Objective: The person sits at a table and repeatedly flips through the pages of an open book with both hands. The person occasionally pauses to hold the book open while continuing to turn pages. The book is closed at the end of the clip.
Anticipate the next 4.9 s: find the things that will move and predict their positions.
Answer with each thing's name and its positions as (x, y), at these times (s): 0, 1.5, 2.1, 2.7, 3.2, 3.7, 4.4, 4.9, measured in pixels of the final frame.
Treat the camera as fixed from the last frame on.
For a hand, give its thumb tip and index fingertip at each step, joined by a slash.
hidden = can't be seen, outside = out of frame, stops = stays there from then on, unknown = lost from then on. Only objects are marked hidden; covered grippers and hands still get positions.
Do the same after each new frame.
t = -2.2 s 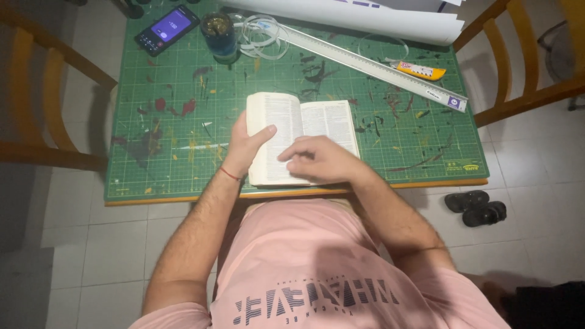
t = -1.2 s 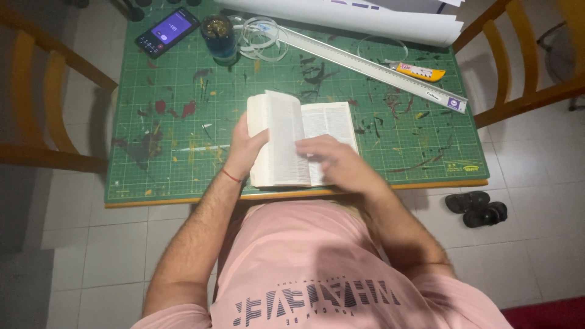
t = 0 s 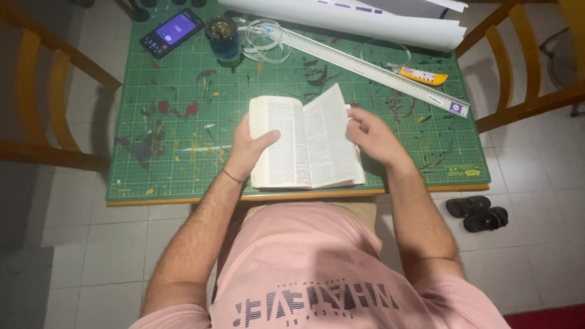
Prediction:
left hand: (283, 133)/(270, 112) (285, 129)/(271, 112) (263, 115)/(265, 108) (283, 130)/(268, 111) (285, 130)/(271, 110) (284, 132)/(268, 110) (285, 133)/(270, 112) (270, 123)/(265, 108)
right hand: (345, 129)/(338, 115) (319, 141)/(331, 108) (292, 183)/(282, 151) (316, 133)/(333, 102) (382, 116)/(335, 113) (297, 188)/(285, 159) (329, 125)/(333, 109) (297, 181)/(282, 156)

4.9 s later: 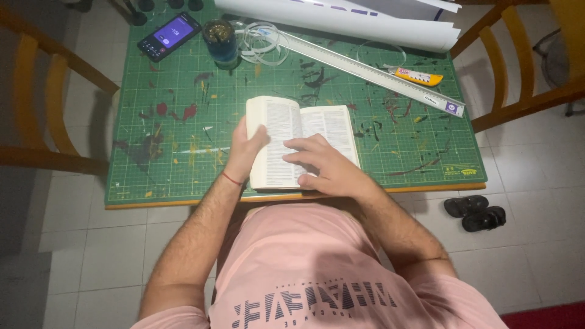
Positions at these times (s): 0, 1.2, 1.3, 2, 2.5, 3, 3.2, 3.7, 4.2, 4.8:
left hand: (267, 126)/(263, 111) (284, 133)/(267, 115) (275, 131)/(264, 116) (276, 134)/(266, 113) (277, 135)/(266, 113) (276, 137)/(266, 116) (276, 135)/(266, 114) (283, 135)/(266, 111) stops
right hand: (296, 182)/(280, 158) (312, 170)/(295, 155) (302, 186)/(284, 160) (320, 125)/(326, 105) (340, 119)/(345, 109) (336, 117)/(340, 114) (354, 116)/(332, 114) (299, 150)/(298, 128) (315, 128)/(329, 103) (320, 135)/(334, 112)

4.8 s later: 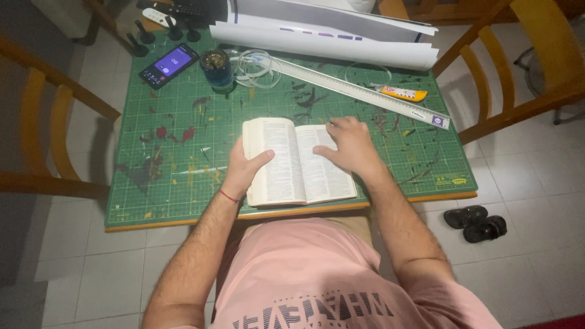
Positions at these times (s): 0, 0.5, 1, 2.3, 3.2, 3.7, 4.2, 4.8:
right hand: (313, 151)/(325, 129) (306, 159)/(324, 128) (326, 220)/(309, 149) (306, 157)/(319, 115) (318, 149)/(327, 126) (316, 151)/(326, 125) (317, 148)/(327, 124) (315, 150)/(317, 126)

